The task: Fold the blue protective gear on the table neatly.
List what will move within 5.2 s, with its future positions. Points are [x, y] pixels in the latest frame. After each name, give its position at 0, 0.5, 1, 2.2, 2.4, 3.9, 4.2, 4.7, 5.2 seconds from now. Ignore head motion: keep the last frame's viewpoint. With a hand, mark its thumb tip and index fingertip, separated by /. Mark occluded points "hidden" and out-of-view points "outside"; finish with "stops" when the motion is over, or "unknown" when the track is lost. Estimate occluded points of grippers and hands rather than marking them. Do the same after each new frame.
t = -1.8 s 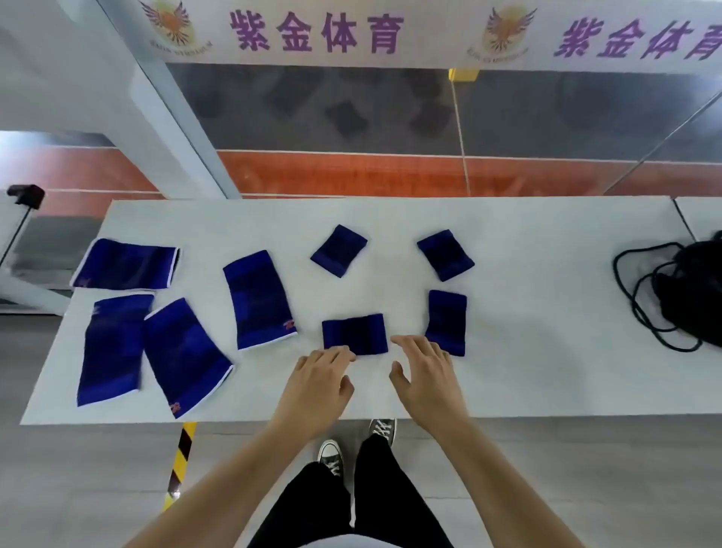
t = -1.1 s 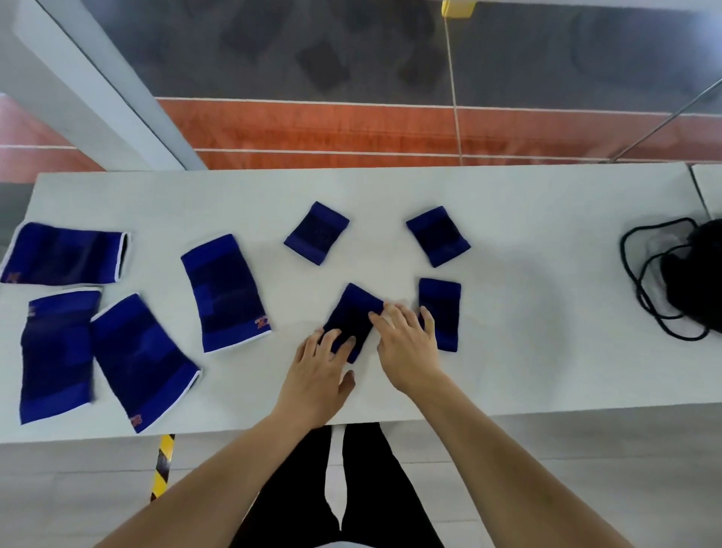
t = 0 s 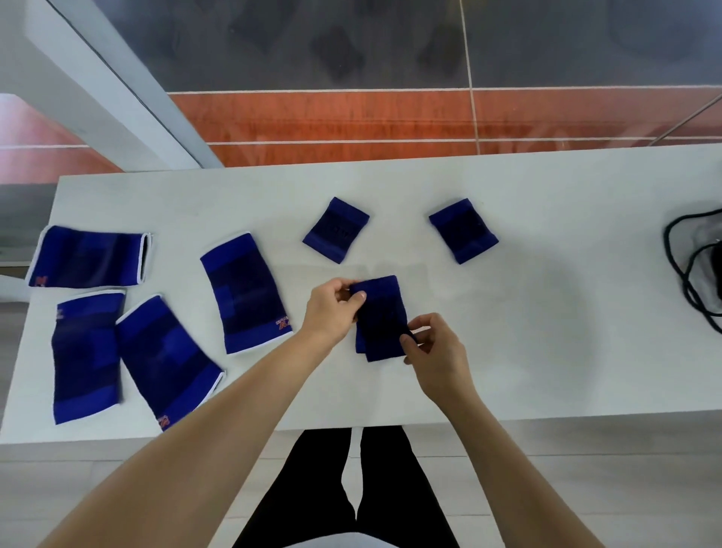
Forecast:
small blue wrist sleeve: [360, 341] hidden hidden [380, 335] [379, 318] [382, 303] [374, 303] [395, 252] [403, 242]
small blue wrist sleeve: [381, 318] [377, 317] [378, 314] [376, 308] [376, 297] hidden hidden hidden hidden
short blue wristband: [336, 229] [336, 229] [336, 229] [336, 229] [336, 229] [336, 229] [336, 229] [336, 229] [334, 249]
short blue wristband: [464, 230] [464, 230] [464, 230] [464, 230] [464, 230] [464, 230] [464, 230] [464, 230] [461, 257]
left hand: [360, 293]/[358, 286] [365, 291]/[363, 283] [362, 289]/[359, 283] [360, 335]/[370, 315] [365, 323]/[369, 308] [365, 299]/[370, 283] [363, 301]/[369, 278] [379, 245]/[388, 227] [339, 279]/[332, 265]
right hand: [408, 334]/[411, 329] [399, 334]/[403, 331] [404, 331]/[404, 329] [407, 344]/[399, 320] [396, 324]/[394, 319] [397, 302]/[400, 285] [395, 307]/[388, 287] [414, 257]/[410, 227] [462, 287]/[465, 277]

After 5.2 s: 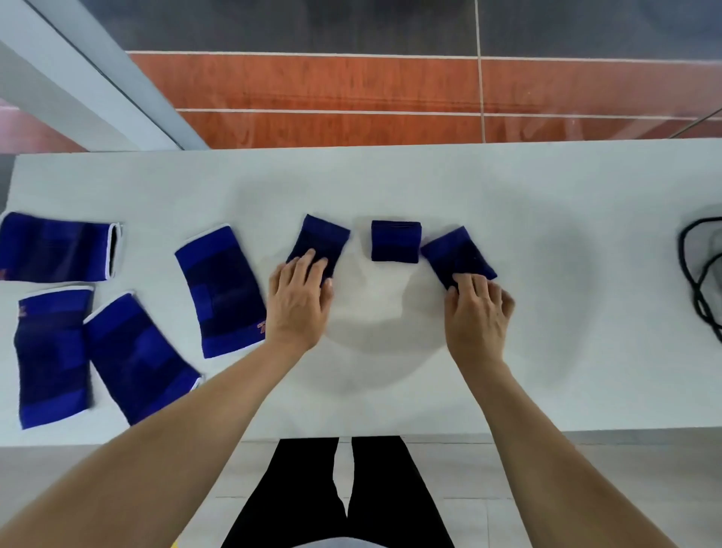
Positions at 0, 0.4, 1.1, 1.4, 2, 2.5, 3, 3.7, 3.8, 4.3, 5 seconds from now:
short blue wristband: [319, 245] [337, 319] hidden hidden hidden [342, 347] [337, 318] [336, 304] [339, 290] [338, 231] [339, 234]
short blue wristband: [458, 258] [463, 301] [337, 321] [338, 322] [339, 316] [338, 315] hidden hidden hidden hidden hidden
large blue white-trimmed sleeve: [221, 292] [221, 292] [221, 292] [221, 292] [221, 292] [221, 292] [221, 292] [221, 292] [221, 292] [219, 284] [228, 313]
left hand: [324, 281]/[317, 263] [333, 368]/[339, 339] [312, 329]/[309, 323] [314, 329]/[307, 321] [322, 359]/[328, 328] [317, 359]/[324, 331] [318, 327]/[319, 310] [320, 300]/[320, 289] [318, 289]/[318, 279] [240, 322]/[240, 297] [209, 369]/[204, 342]
right hand: [457, 292]/[461, 280] [463, 330]/[496, 295] [359, 322]/[358, 330] [358, 322]/[363, 328] [363, 333]/[367, 342] [356, 332]/[361, 333] [355, 327]/[357, 317] [356, 314]/[349, 298] [348, 325]/[338, 297] [346, 278]/[336, 233] [302, 357]/[284, 333]

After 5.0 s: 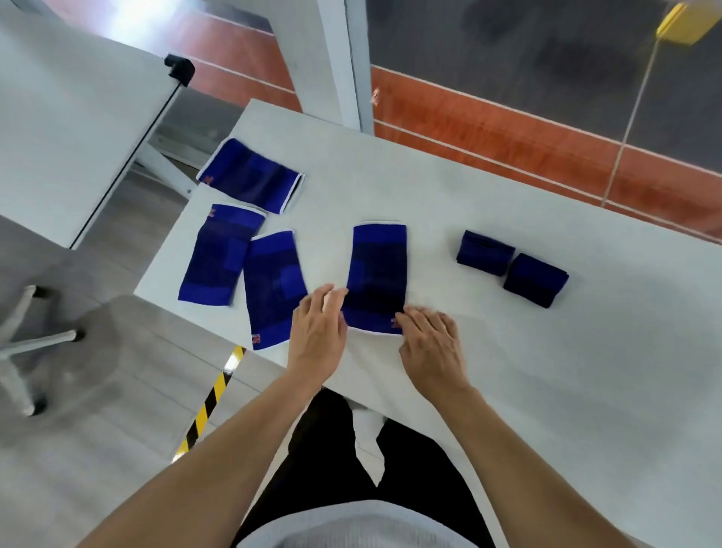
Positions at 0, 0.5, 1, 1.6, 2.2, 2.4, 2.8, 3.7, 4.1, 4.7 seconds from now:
large blue white-trimmed sleeve: [377, 278] [364, 262] [364, 262] [364, 262] [364, 262] [364, 262] hidden hidden hidden hidden
large blue white-trimmed sleeve: [274, 288] [299, 284] [316, 309] [357, 269] [387, 269] [387, 269] [385, 276] stops
left hand: [335, 317]/[339, 294] [293, 314]/[304, 291] [289, 268]/[274, 268] [345, 198]/[340, 206] [372, 218]/[377, 196] [372, 212]/[375, 210] [358, 218]/[361, 220] [353, 221]/[353, 222] [338, 285]/[364, 273] [329, 329]/[359, 293]
right hand: [412, 344]/[403, 317] [318, 357]/[311, 335] [285, 369]/[282, 345] [385, 310]/[377, 311] [400, 322]/[396, 327] [406, 320]/[397, 325] [416, 317]/[405, 334] [411, 322]/[414, 328] [401, 320]/[410, 327] [399, 321]/[384, 336]

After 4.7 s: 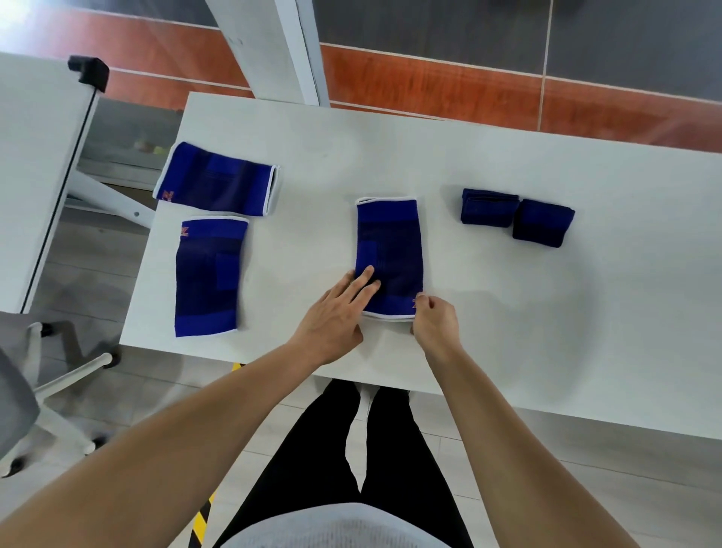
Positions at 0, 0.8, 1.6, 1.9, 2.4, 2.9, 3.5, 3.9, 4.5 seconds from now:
large blue white-trimmed sleeve: hidden [392, 312] [392, 282] [394, 278] [393, 279] [403, 253] [403, 227] stops
large blue white-trimmed sleeve: [210, 277] [210, 277] [210, 277] [210, 277] [210, 277] [210, 277] [210, 277] [208, 275] [251, 301]
left hand: [353, 325]/[375, 280] [373, 322]/[374, 310] [366, 272]/[356, 300] [366, 266]/[358, 286] [376, 293]/[372, 260] [385, 265]/[382, 229] [322, 280]/[317, 244] [244, 350]/[241, 314] [233, 327]/[239, 310]
right hand: [424, 297]/[413, 316] [421, 312]/[416, 303] [427, 268]/[424, 289] [428, 263]/[423, 283] [413, 286]/[418, 270] [418, 283]/[425, 251] [420, 252]/[423, 217] [345, 279]/[340, 247] [290, 321]/[294, 297]

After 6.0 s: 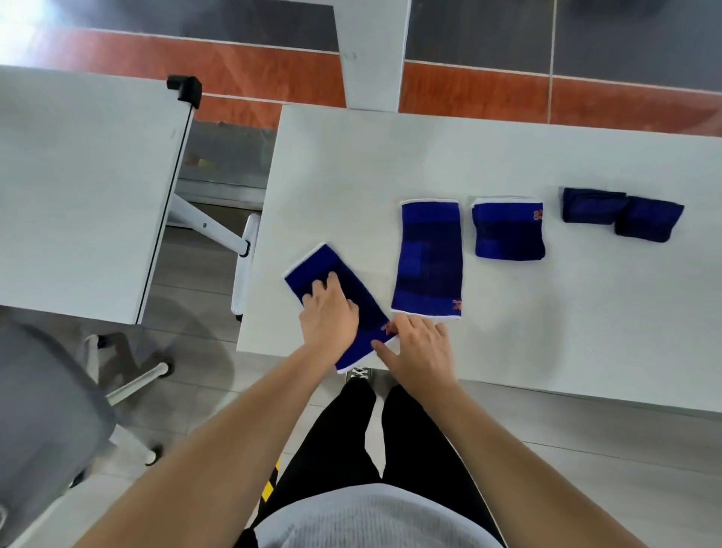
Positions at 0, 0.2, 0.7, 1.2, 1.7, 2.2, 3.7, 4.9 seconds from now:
large blue white-trimmed sleeve: [430, 258] [430, 258] [430, 258] hidden hidden hidden [407, 283] [406, 289]
large blue white-trimmed sleeve: [338, 306] [346, 306] [368, 283] [429, 255] [430, 258] [431, 257] hidden hidden
left hand: [341, 296]/[327, 270] [304, 281]/[296, 254] [336, 239]/[341, 233] [416, 196]/[414, 195] [418, 199]/[415, 198] [404, 260]/[425, 242] [381, 278]/[380, 288] [381, 304]/[392, 273]
right hand: [378, 339]/[393, 332] [382, 337]/[397, 333] [409, 334]/[417, 339] [466, 304]/[470, 313] [465, 306]/[470, 314] [463, 298]/[465, 307] [442, 282]/[440, 297] [437, 275]/[432, 287]

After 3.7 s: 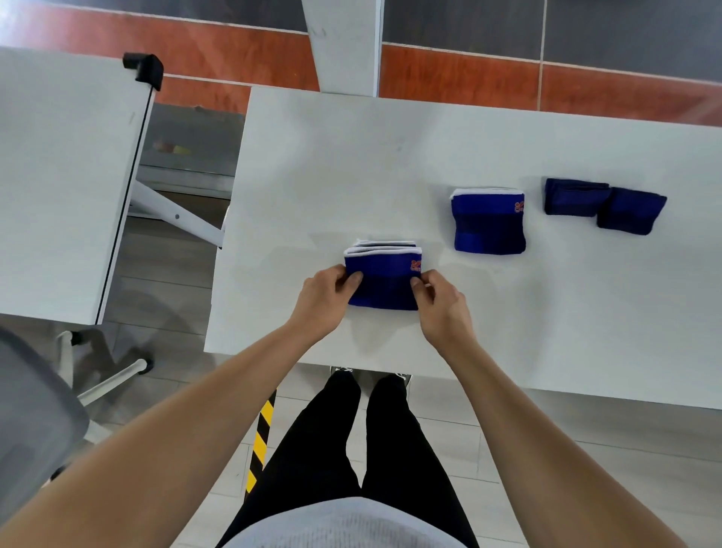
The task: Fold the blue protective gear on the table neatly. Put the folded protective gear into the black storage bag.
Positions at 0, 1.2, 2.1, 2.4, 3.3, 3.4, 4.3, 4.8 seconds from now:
small blue wrist sleeve: [631, 210] [631, 210] [631, 210] [631, 210] [631, 210] [631, 210] [629, 272] outside
short blue wristband: [575, 197] [575, 197] [575, 197] [575, 197] [575, 197] [568, 194] [562, 257] [645, 301]
large blue white-trimmed sleeve: [384, 279] [383, 285] [496, 220] [492, 221] [483, 221] [495, 222] [473, 217] [473, 217]
left hand: [355, 274]/[355, 285] [355, 302]/[367, 268] [471, 216]/[489, 196] [479, 217]/[490, 197] [472, 221]/[475, 190] [488, 211]/[489, 185] [567, 264]/[569, 237] [675, 314]/[661, 294]
right hand: [418, 278]/[417, 293] [414, 271]/[409, 283] [546, 203]/[539, 210] [535, 205]/[528, 210] [538, 212]/[532, 190] [581, 204]/[577, 180] [635, 272]/[649, 264] outside

